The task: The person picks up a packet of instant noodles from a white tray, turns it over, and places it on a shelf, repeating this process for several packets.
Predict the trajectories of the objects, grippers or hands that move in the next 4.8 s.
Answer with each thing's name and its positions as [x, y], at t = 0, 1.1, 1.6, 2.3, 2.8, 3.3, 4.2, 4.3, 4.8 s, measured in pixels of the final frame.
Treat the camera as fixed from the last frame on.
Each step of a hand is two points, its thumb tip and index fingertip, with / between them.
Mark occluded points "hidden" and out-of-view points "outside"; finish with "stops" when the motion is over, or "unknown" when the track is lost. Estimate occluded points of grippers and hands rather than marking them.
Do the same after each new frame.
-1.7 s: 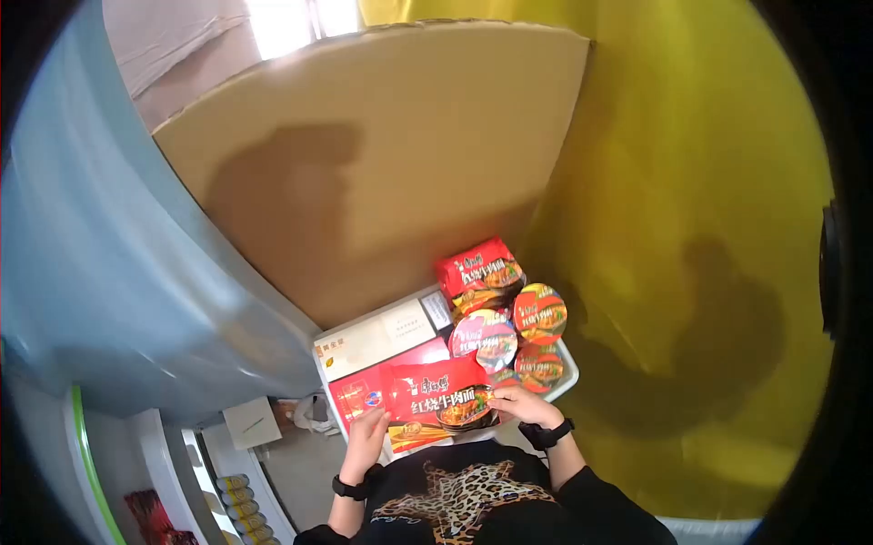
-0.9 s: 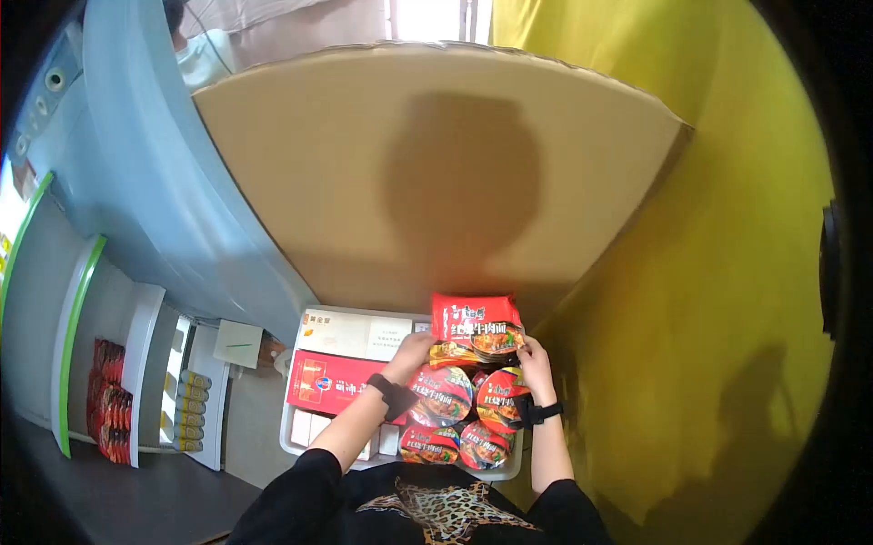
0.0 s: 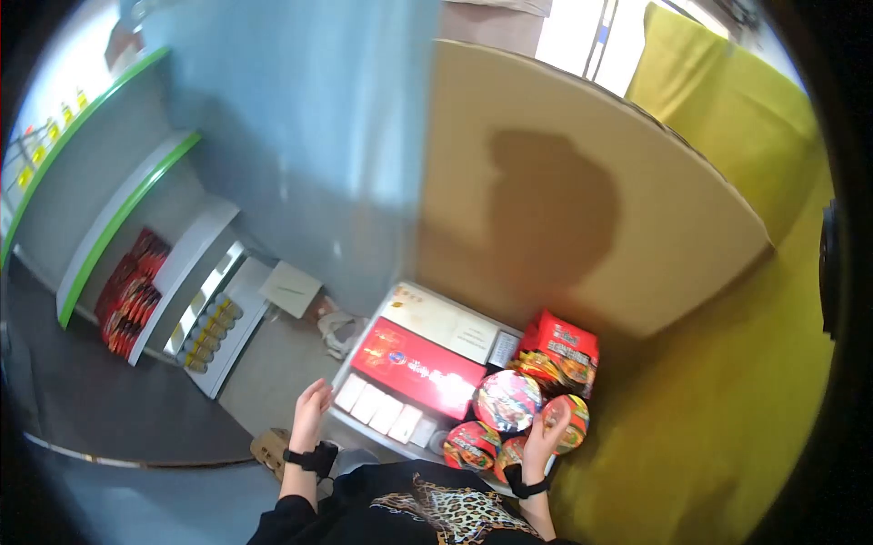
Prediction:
red instant noodle packet: hidden [130, 286] [130, 286] [130, 286] [130, 286] [130, 286] [139, 293] [143, 290] [152, 269]
left hand: [322, 390]/[323, 380] [153, 433]/[157, 427] [137, 436]/[140, 434] [110, 366]/[113, 361] [111, 356]/[115, 353] [115, 312]/[120, 314] [130, 311]/[134, 316] [133, 309]/[137, 311] [141, 278]/[147, 278]
right hand: [542, 417]/[564, 400] [243, 369]/[246, 347] [209, 333]/[210, 317] [201, 259]/[203, 249] [191, 253]/[193, 245] [159, 265]/[164, 259] [149, 278]/[150, 282] [153, 278]/[154, 282] [170, 258]/[173, 273]

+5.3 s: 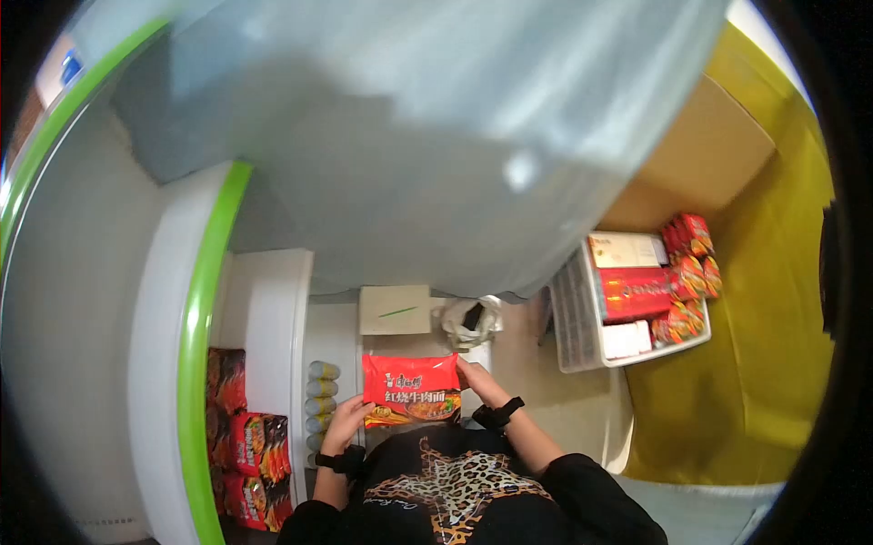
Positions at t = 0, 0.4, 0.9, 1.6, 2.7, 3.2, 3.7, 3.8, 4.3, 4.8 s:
red instant noodle packet: [412, 390] [530, 382] [577, 394] [639, 339] [643, 272] [652, 251] stops
left hand: [373, 404]/[377, 396] [488, 389]/[490, 382] [545, 392]/[545, 385] [622, 317]/[618, 324] [638, 280]/[624, 274] [655, 286]/[648, 265] [658, 285]/[651, 264] [657, 289]/[651, 267] [633, 318]/[615, 301] [568, 411]/[534, 414]
right hand: [459, 355]/[445, 371] [576, 363]/[563, 364] [611, 386]/[604, 385] [662, 355]/[657, 357] [660, 284]/[659, 276] [663, 287]/[665, 268] [663, 279]/[666, 262] [663, 280]/[665, 263] [658, 299]/[658, 282] [624, 328]/[620, 313]

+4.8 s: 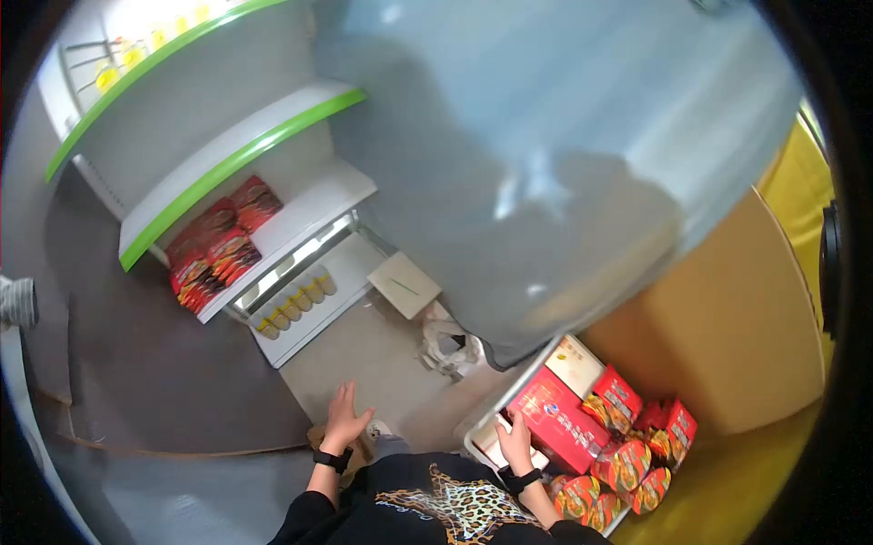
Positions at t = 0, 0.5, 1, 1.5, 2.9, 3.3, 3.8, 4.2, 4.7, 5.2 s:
red instant noodle packet: hidden [192, 273] [192, 273] [192, 273] [198, 282] [206, 290] [232, 257] [254, 251] [259, 272] [253, 264]
left hand: [372, 410]/[350, 380] [269, 398]/[253, 380] [255, 399]/[241, 389] [236, 329]/[223, 325] [178, 286]/[180, 295] [183, 293]/[191, 297] [211, 263]/[221, 262] [242, 233]/[251, 237] [261, 248]/[270, 256] [263, 236]/[271, 246]
right hand: [499, 423]/[510, 409] [386, 381]/[389, 373] [345, 346]/[346, 344] [319, 265]/[320, 265] [214, 266]/[213, 266] [211, 267]/[211, 269] [240, 225]/[244, 236] [275, 240]/[274, 248] [267, 270]/[271, 273] [249, 276]/[257, 274]

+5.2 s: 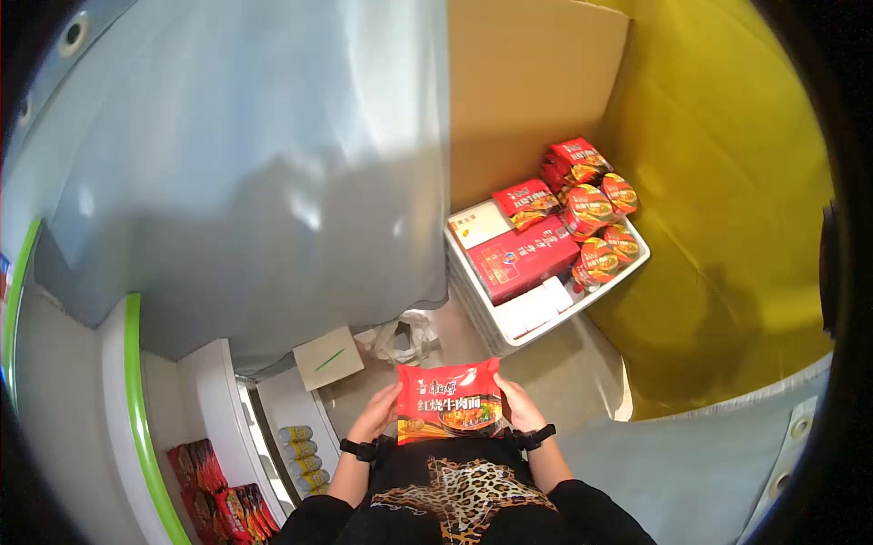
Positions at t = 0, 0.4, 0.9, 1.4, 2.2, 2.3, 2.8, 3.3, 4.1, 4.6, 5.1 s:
red instant noodle packet: [449, 401] [460, 384] [455, 314] [448, 256] [458, 240] stops
red instant noodle packet: [245, 523] [245, 523] [245, 523] [245, 523] [245, 523] [245, 523] [245, 523] [245, 523] [245, 523] [245, 523] outside
left hand: [400, 387]/[409, 382] [426, 376]/[436, 365] [423, 322]/[427, 315] [421, 281]/[421, 270] [413, 310]/[408, 303] [405, 350]/[400, 344] [394, 485]/[383, 481] outside outside outside outside
right hand: [496, 376]/[481, 376] [506, 397]/[499, 385] [497, 324]/[494, 310] [480, 297]/[480, 282] [542, 287]/[528, 286] [548, 295]/[535, 294] [512, 333]/[500, 335] [401, 436]/[393, 434] [294, 525]/[293, 526] [210, 530]/[208, 526] [188, 538]/[191, 537]

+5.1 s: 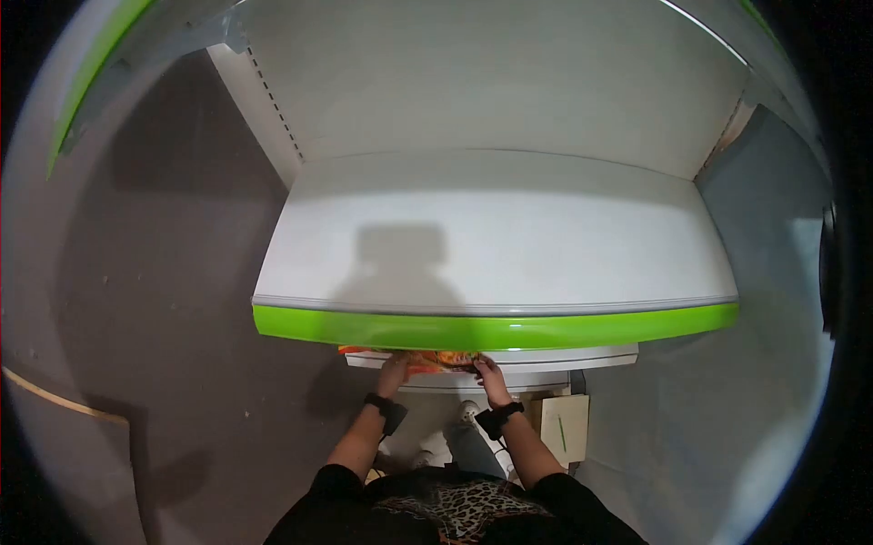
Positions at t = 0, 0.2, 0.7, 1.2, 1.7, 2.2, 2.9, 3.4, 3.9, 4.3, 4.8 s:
red instant noodle packet: [442, 361] [440, 389] [443, 473] [457, 496] [451, 516] [443, 532] outside outside outside stops
left hand: [406, 351]/[408, 357] [405, 391]/[412, 388] [397, 474]/[407, 467] [426, 469]/[436, 469] [456, 473]/[460, 480] [463, 491]/[462, 498] outside outside [530, 499]/[550, 490] [449, 423]/[466, 416] [414, 343]/[428, 333]
right hand: [478, 361]/[476, 358] [470, 401]/[464, 400] [475, 508]/[467, 506] [465, 539]/[463, 529] outside outside outside outside outside outside [458, 492]/[466, 490]

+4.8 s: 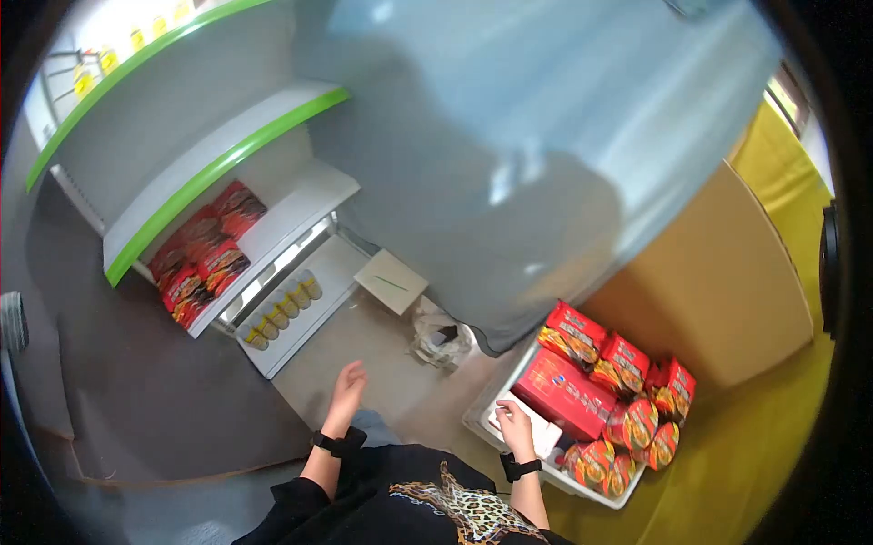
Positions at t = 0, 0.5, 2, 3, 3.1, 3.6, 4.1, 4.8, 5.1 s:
red instant noodle packet: [222, 264] [222, 264] [225, 272] [274, 290] [279, 290] [294, 300] [319, 313] [416, 285] [457, 301]
left hand: [363, 377]/[359, 363] [234, 324]/[231, 316] [197, 276]/[204, 278] [228, 307]/[232, 296] [229, 310]/[233, 292] [258, 279]/[267, 280] [291, 285]/[298, 289] [374, 273]/[389, 272] [315, 304]/[321, 310]
right hand: [501, 409]/[501, 405] [367, 338]/[370, 331] [237, 247]/[239, 250] [301, 283]/[298, 285] [309, 285]/[304, 285] [317, 303]/[316, 300] [340, 339]/[346, 332] [394, 319]/[412, 298] [429, 332]/[454, 317]

